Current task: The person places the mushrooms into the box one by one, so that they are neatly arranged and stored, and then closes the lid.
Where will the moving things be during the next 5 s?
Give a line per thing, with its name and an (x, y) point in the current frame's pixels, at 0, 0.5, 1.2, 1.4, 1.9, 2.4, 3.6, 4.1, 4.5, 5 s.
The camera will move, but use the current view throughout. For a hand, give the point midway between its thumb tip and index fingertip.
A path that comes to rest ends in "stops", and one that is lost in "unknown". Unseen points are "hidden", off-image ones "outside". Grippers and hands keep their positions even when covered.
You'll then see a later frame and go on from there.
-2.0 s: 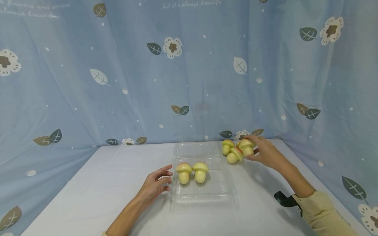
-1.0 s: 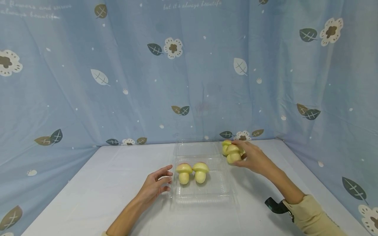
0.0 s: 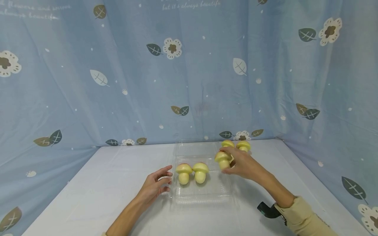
yellow toy mushroom with pink-tinged cap: (223, 160) (219, 164) (216, 167) (216, 167) (215, 170) stops
right hand: (221, 162) (216, 167) (214, 169) (213, 170) (212, 173) (212, 174) (212, 169) (215, 165) (223, 156) (231, 153)

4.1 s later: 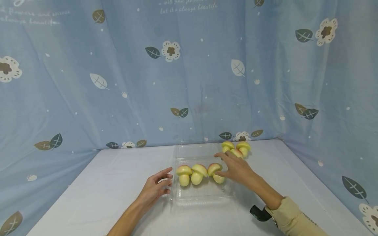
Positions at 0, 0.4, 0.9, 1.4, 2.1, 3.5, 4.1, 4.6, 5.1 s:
right hand: (214, 166) (222, 157) (230, 154) (235, 154) (234, 154) (231, 159) stops

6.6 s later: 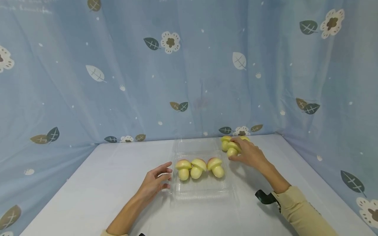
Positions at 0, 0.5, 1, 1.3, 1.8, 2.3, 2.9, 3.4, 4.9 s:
yellow toy mushroom with red-topped cap: (233, 149) (229, 149) (222, 153) (218, 156) (207, 164) (193, 173) (186, 176) (183, 178) (182, 181)
right hand: (230, 150) (225, 148) (217, 155) (213, 157) (204, 165) (188, 175) (181, 180) stops

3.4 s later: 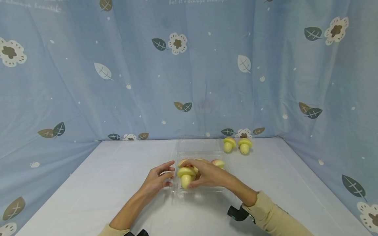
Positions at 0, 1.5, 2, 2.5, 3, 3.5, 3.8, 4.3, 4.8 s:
right hand: (183, 178) (183, 178) (184, 179) (185, 181) (186, 181) (188, 176) (195, 167) (214, 157) (229, 154)

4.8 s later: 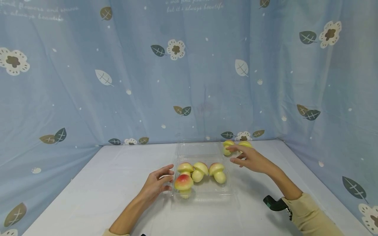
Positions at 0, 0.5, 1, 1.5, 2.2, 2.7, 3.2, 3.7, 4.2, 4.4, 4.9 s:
yellow toy mushroom with pink-tinged cap: (245, 146) (245, 146) (245, 146) (245, 146) (244, 147) (244, 147) (245, 147) (245, 145) (243, 145) (242, 146) (236, 148)
right hand: (228, 157) (239, 155) (249, 148) (247, 146) (244, 146) (243, 147) (244, 146) (244, 145) (242, 145) (240, 146) (234, 149)

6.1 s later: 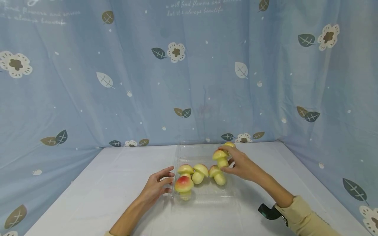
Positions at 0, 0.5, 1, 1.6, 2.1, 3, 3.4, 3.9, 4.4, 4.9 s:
yellow toy mushroom with pink-tinged cap: (221, 159) (213, 166) (206, 173) (201, 179) (202, 181) (203, 184) (203, 185) stops
right hand: (218, 160) (210, 168) (204, 175) (199, 181) (200, 183) (202, 184) (202, 185) (204, 185) (204, 186) (206, 183)

